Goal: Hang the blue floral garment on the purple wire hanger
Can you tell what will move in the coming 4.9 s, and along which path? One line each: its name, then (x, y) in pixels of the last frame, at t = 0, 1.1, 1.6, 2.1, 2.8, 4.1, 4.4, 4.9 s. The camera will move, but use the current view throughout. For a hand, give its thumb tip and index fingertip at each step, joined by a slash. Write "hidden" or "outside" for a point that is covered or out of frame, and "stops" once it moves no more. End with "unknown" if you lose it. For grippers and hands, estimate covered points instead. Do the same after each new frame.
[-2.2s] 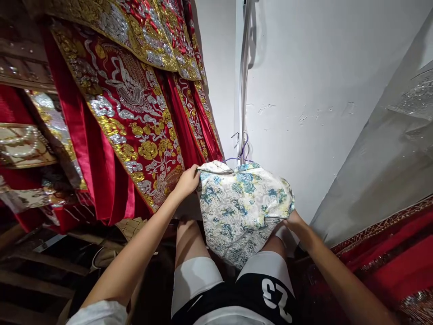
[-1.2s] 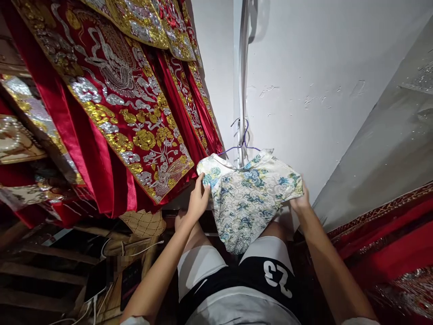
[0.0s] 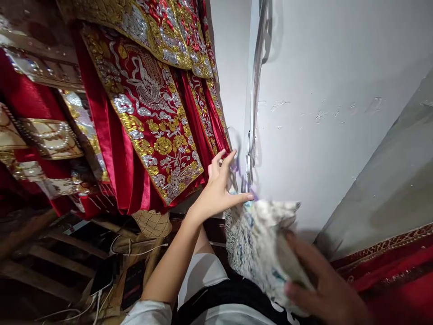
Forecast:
blue floral garment: (260, 246) (215, 215) (235, 210) (234, 208) (246, 200) (247, 204) (243, 205) (245, 209)
purple wire hanger: (244, 188) (223, 167) (241, 170) (244, 166) stops
left hand: (254, 196)/(239, 154) (193, 195)/(206, 198) (219, 234)/(220, 236) (219, 238)/(221, 237) (237, 224)/(239, 225) (244, 234)/(246, 238) (246, 238)/(245, 243) (251, 176)/(250, 179)
right hand: (281, 283)/(272, 247) (269, 165)/(266, 163) (280, 193)/(284, 178) (242, 216)/(243, 227) (239, 224)/(239, 233) (243, 222)/(246, 233) (246, 171)/(243, 181) (252, 179)/(250, 189)

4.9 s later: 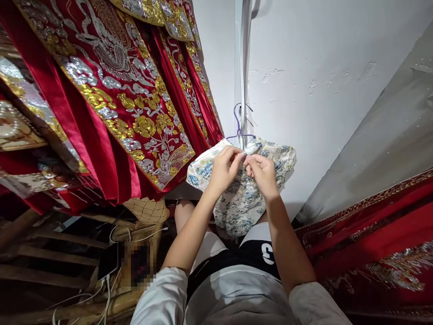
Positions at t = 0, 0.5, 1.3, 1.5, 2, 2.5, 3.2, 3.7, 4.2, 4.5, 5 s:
blue floral garment: (240, 187) (240, 182) (252, 221) (248, 220) (230, 204) (236, 202) (244, 196) (249, 187) (243, 189) (250, 181) (238, 183)
purple wire hanger: (239, 138) (239, 138) (239, 138) (239, 138) (239, 138) (239, 138) (241, 143) (240, 140) (236, 142) (234, 137) (208, 134)
left hand: (244, 154)/(244, 157) (191, 175)/(195, 185) (253, 198)/(254, 188) (242, 189)/(247, 194) (200, 194)/(196, 197) (191, 186)/(194, 188) (205, 152)/(212, 149) (202, 141)/(204, 148) (200, 139)/(201, 144) (220, 141)/(214, 148) (216, 136)/(213, 140)
right hand: (246, 157)/(244, 168) (240, 196)/(243, 205) unknown

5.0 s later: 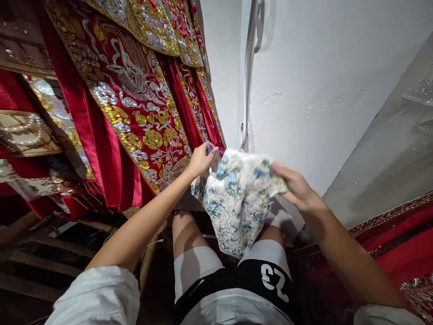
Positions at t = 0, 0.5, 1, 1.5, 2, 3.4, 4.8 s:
blue floral garment: (238, 197) (218, 266) (230, 214) (237, 202) (234, 203) (242, 197) (243, 197)
purple wire hanger: (212, 150) (219, 223) (261, 173) (244, 154) (243, 164) stops
left hand: (219, 149)/(216, 153) (247, 199)/(259, 198) (221, 157)/(229, 159) (205, 174)/(201, 166) (214, 202)/(213, 197) (240, 223)/(242, 220) (241, 226)/(243, 229)
right hand: (269, 168)/(249, 170) (233, 212)/(231, 180) (272, 192)/(281, 164) (265, 179)/(269, 150) (244, 202)/(243, 215) (239, 221)/(244, 226) (249, 164)/(253, 171)

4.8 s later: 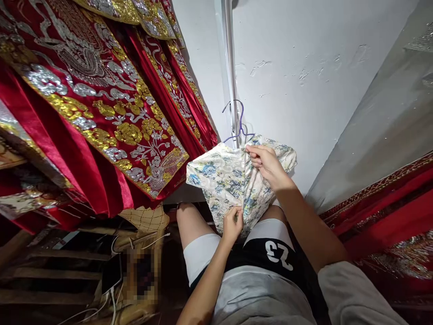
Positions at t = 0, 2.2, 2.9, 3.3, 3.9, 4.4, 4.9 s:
blue floral garment: (240, 182) (251, 212) (252, 199) (240, 197) (242, 200) (239, 203) (236, 206)
purple wire hanger: (240, 139) (240, 139) (240, 139) (240, 139) (240, 139) (240, 139) (247, 156)
left hand: (242, 211)/(245, 213) (237, 198)/(232, 202) (210, 202)/(205, 205) (189, 183)/(186, 188) (183, 175)/(183, 174) (180, 184)/(179, 189) (206, 156)/(212, 151)
right hand: (242, 147)/(248, 154) (264, 193)/(260, 187) (268, 159)/(266, 162) (247, 160)/(245, 159) (259, 164)/(269, 171) (259, 169)/(265, 177) (253, 175)/(254, 182)

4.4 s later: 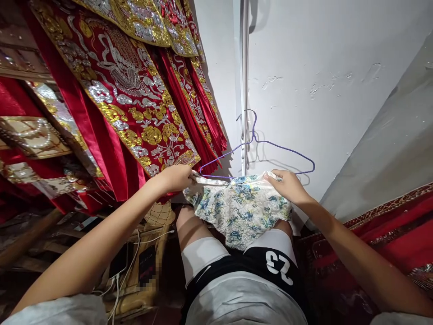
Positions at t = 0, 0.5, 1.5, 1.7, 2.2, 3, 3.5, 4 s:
blue floral garment: (242, 208) (238, 210) (252, 195) (250, 194) (263, 208) (204, 216) (239, 189) (244, 190)
purple wire hanger: (256, 159) (253, 163) (244, 153) (246, 152) (240, 161) (211, 176) (240, 143) (235, 149)
left hand: (189, 183)/(188, 188) (215, 159)/(221, 156) (218, 154)/(218, 151) (209, 156)/(210, 160) (239, 162)/(235, 154) (198, 167)/(205, 147) (203, 169)/(191, 149) (230, 177)/(228, 170)
right hand: (264, 177)/(270, 185) (257, 181)/(259, 189) (289, 171)/(281, 174) (295, 165)/(292, 170) (294, 217)/(285, 212) (254, 176)/(243, 154) (277, 154)/(275, 138) (246, 179)/(251, 158)

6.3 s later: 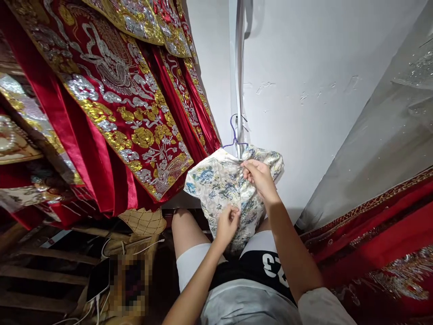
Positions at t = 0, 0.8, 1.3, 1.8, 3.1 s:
blue floral garment: (231, 190) (232, 189) (256, 210) (249, 229) (231, 208)
purple wire hanger: (237, 147) (237, 147) (237, 147) (237, 147) (246, 160)
left hand: (239, 211)/(239, 215) (180, 182)/(186, 186) (248, 199)/(249, 205) (243, 193)/(251, 197) (206, 173)/(204, 173)
right hand: (242, 160)/(240, 166) (237, 199)/(237, 205) (246, 194)/(241, 197) unknown

